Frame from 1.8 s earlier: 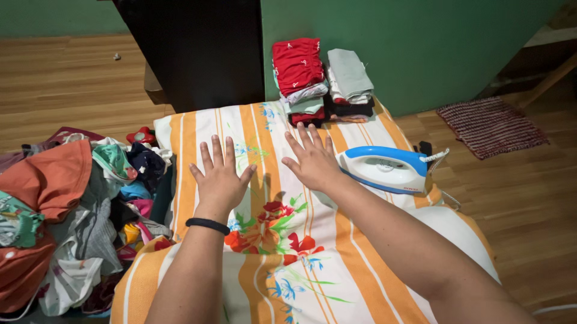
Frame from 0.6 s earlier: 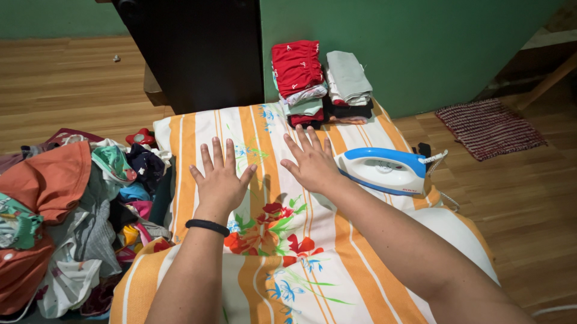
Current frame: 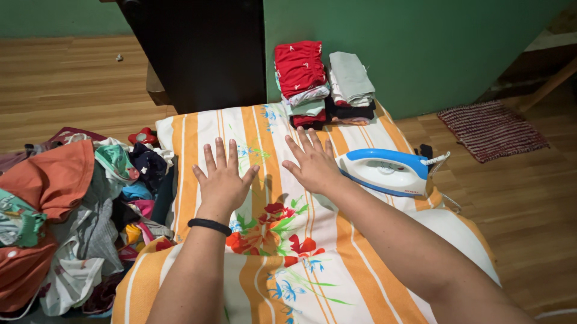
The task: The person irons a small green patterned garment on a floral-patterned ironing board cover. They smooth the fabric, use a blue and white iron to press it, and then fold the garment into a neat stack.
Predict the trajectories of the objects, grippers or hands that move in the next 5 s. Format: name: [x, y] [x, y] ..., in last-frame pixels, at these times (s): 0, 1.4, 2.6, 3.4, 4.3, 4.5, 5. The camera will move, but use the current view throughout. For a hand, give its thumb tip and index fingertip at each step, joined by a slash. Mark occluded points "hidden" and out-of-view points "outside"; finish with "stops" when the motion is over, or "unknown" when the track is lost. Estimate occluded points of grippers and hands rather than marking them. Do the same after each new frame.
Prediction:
small green animal-print garment: [20, 220] outside [295, 170] [287, 185] [285, 184] [291, 169] [284, 131]
left hand: [256, 167]/[231, 141] outside [238, 150]/[255, 151] [261, 215]/[255, 221] [258, 195]/[257, 203] [250, 178]/[250, 180] [226, 110]/[210, 91]
right hand: [284, 164]/[288, 137] [146, 201]/[136, 176] [316, 133]/[319, 117] [326, 218]/[336, 217] [334, 184]/[338, 190] [346, 150]/[346, 154] [351, 87]/[357, 74]

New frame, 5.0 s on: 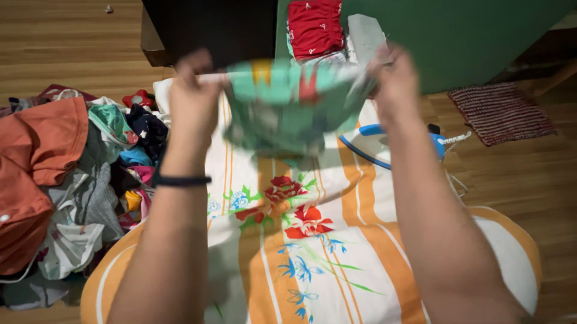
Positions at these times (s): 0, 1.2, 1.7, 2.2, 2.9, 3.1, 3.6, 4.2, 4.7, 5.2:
small green animal-print garment: [290, 103] [282, 155] [279, 157] [283, 157] [286, 157] [281, 139] [278, 140] [283, 143] [275, 136] [279, 149]
left hand: [225, 74]/[206, 49] [240, 186]/[234, 191] [236, 161]/[230, 169] [254, 160]/[243, 168] [269, 166]/[254, 168] [253, 144]/[233, 137] [251, 165]/[238, 162] [243, 159]/[231, 151] [238, 155]/[235, 157] [243, 168]/[240, 167]
right hand: [371, 57]/[379, 42] [343, 187]/[343, 177] [324, 156]/[332, 162] [310, 133]/[318, 138] [299, 131]/[303, 134] [291, 107]/[295, 99] [325, 162]/[345, 168] [331, 152]/[334, 145] [330, 139]/[330, 139] [333, 172]/[338, 162]

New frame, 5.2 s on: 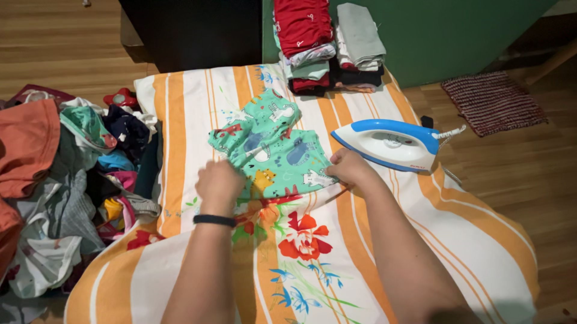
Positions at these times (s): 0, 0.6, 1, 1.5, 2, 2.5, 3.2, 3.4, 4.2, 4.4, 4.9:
small green animal-print garment: [270, 151] [288, 156] [267, 143] [266, 147] [266, 149] [271, 149] [270, 145] [265, 141] [270, 145] stops
left hand: [234, 173]/[231, 171] [285, 127]/[283, 116] [301, 125]/[303, 121] [310, 151]/[307, 151] [226, 147]/[212, 159] [249, 145]/[250, 148] [256, 157]/[256, 150] [288, 163]/[282, 152] [288, 194]/[283, 178] [281, 192]/[280, 188] [244, 179]/[232, 189]
right hand: [327, 173]/[332, 162] [338, 179]/[341, 169] [332, 174]/[336, 166] [309, 141]/[310, 138] [295, 152]/[302, 134] [289, 156]/[292, 140] [285, 160]/[291, 136] [289, 160]/[281, 144] [291, 164]/[294, 140] [293, 168]/[295, 145] [289, 187]/[292, 150]

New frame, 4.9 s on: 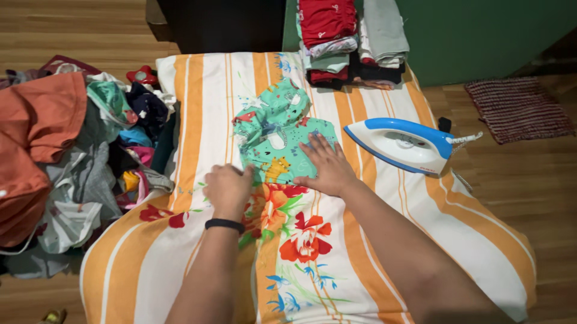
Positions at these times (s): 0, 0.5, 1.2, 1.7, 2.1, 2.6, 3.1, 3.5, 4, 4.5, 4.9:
blue and white iron: [401, 145] [401, 145] [401, 145] [377, 150] [345, 159] [349, 162] [352, 162] [303, 173] [322, 168] [343, 161] [297, 169]
left hand: [251, 169]/[238, 178] [243, 185]/[234, 182] [312, 187]/[298, 160] [319, 181]/[313, 158] [279, 181]/[262, 158] [252, 166]/[228, 169] [254, 166]/[242, 169] [254, 175]/[247, 178] [255, 177]/[249, 182] [253, 171]/[243, 178] [248, 164]/[242, 169]
right hand: [296, 181]/[302, 143] [293, 183]/[300, 142] [341, 133]/[339, 126] [359, 132]/[385, 138] [322, 154]/[351, 149] [329, 167]/[351, 153] [332, 162]/[357, 152] [284, 178]/[312, 164] [297, 172]/[316, 156] [321, 158]/[349, 152] [271, 170]/[300, 159]

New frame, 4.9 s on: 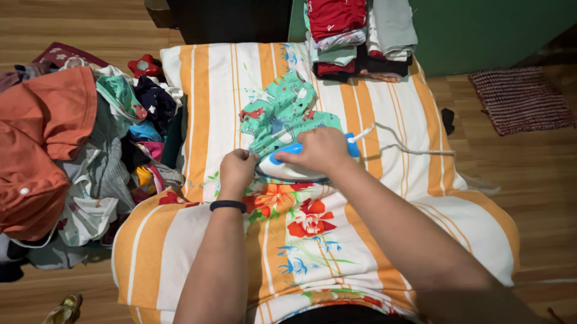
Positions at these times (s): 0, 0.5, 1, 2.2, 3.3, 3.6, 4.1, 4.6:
blue and white iron: [305, 158] [336, 146] [338, 141] [301, 143] [357, 135] [358, 132] [364, 128] [356, 127]
left hand: [256, 154]/[250, 158] [251, 145]/[248, 152] [253, 144]/[246, 149] [247, 140]/[244, 145] [249, 139]/[245, 148] stops
right hand: [280, 159]/[308, 149] [312, 144]/[338, 138] [313, 135]/[341, 131] [276, 136]/[304, 128] [332, 120]/[361, 121] [334, 112]/[363, 117] [338, 111]/[366, 116] [331, 112]/[359, 112]

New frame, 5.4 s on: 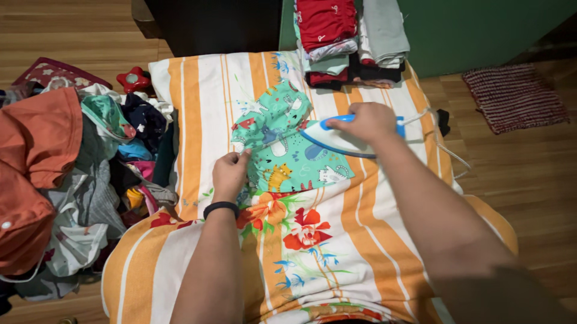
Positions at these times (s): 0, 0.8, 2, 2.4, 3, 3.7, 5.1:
small green animal-print garment: [283, 140] [283, 141] [277, 136] [275, 132] [275, 134] [278, 137] [278, 138]
blue and white iron: [350, 135] [349, 133] [308, 140] [295, 148] [302, 144] [338, 139] [317, 147]
left hand: [249, 150]/[246, 168] [250, 152]/[248, 165] [244, 151]/[241, 164] [242, 152]/[239, 160] [241, 152]/[239, 159] [254, 163]/[246, 177] [243, 155]/[239, 160]
right hand: [327, 128]/[353, 123] [326, 127]/[352, 118] [283, 145]/[301, 127] [267, 147]/[290, 133] [272, 145]/[296, 131] [316, 144]/[333, 128] [299, 145]/[306, 131]

